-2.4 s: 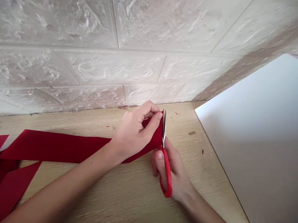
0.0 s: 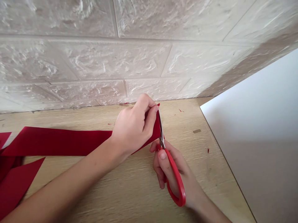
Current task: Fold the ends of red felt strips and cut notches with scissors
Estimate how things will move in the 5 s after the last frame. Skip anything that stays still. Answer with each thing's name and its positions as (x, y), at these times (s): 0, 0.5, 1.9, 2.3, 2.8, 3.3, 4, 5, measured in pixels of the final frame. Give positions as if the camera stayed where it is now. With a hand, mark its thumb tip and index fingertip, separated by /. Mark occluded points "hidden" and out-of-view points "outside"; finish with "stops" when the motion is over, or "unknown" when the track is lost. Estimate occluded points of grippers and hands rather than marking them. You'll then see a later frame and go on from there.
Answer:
red-handled scissors: (166, 153) (179, 145) (193, 137) (194, 139) (193, 141) (190, 142) (173, 156) (170, 154)
wide red felt strip: (84, 142) (84, 142) (87, 145) (87, 145) (91, 142) (95, 143) (96, 138) (96, 141)
left hand: (153, 108)/(152, 113) (155, 109)/(154, 115) (172, 125)/(167, 127) (171, 128)/(168, 138) (170, 122)/(168, 129) (169, 125)/(165, 133) (168, 111)/(164, 109) (169, 112)/(166, 118)
right hand: (155, 149)/(154, 159) (161, 142)/(163, 141) (165, 137)/(177, 131) (165, 138)/(178, 132) (165, 141)/(178, 134) (164, 140)/(176, 135) (161, 157)/(155, 148) (157, 154)/(155, 152)

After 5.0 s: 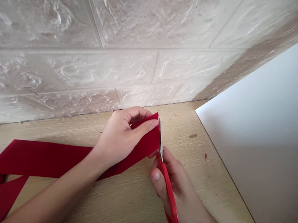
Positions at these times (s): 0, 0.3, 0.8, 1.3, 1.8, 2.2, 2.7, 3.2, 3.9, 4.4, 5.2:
red-handled scissors: (162, 164) (163, 164) (162, 164) (162, 160) (166, 162) (165, 162) (164, 163) (162, 162) (216, 145) (197, 144) (197, 140)
wide red felt strip: (79, 156) (80, 156) (79, 156) (79, 156) (79, 156) (79, 156) (79, 157) (79, 158) (42, 165) (88, 173) (71, 142)
left hand: (159, 120)/(157, 125) (160, 120)/(155, 125) (161, 120)/(157, 125) (160, 120)/(156, 124) (160, 122)/(158, 125) (161, 124)/(159, 127) (162, 128)/(158, 129) (162, 129)/(158, 129) (148, 117)/(144, 104) (132, 128)/(133, 123) (39, 162)/(60, 144)
right hand: (147, 166)/(148, 162) (149, 163)/(146, 160) (149, 163)/(142, 158) (150, 159)/(144, 160) (154, 160)/(150, 165) (152, 160)/(147, 163) (150, 159)/(144, 158) (149, 158)/(145, 157) (197, 144)/(205, 145) (199, 141)/(202, 136) (188, 138)/(185, 139)

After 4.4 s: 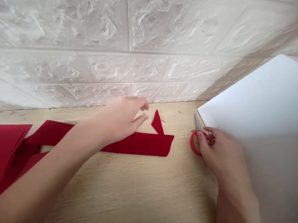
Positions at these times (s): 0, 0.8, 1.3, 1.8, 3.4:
red-handled scissors: (198, 134) (197, 125) stops
wide red felt strip: (112, 146) (101, 121) (114, 148) (119, 148) (124, 151)
left hand: (146, 115)/(145, 113) (84, 130)/(92, 123) (103, 182)/(109, 159) (99, 138)/(103, 124) (121, 122)/(114, 136)
right hand: (200, 133)/(202, 130) (191, 127)/(187, 130) (197, 126)/(186, 131) unknown

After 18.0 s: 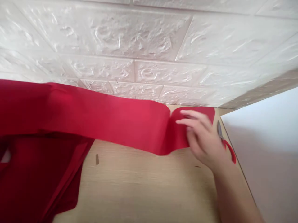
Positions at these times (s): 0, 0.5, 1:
wide red felt strip: (107, 119) (104, 123) (128, 132)
right hand: (190, 129)/(176, 124) (162, 141)/(158, 135) (217, 119)/(182, 125)

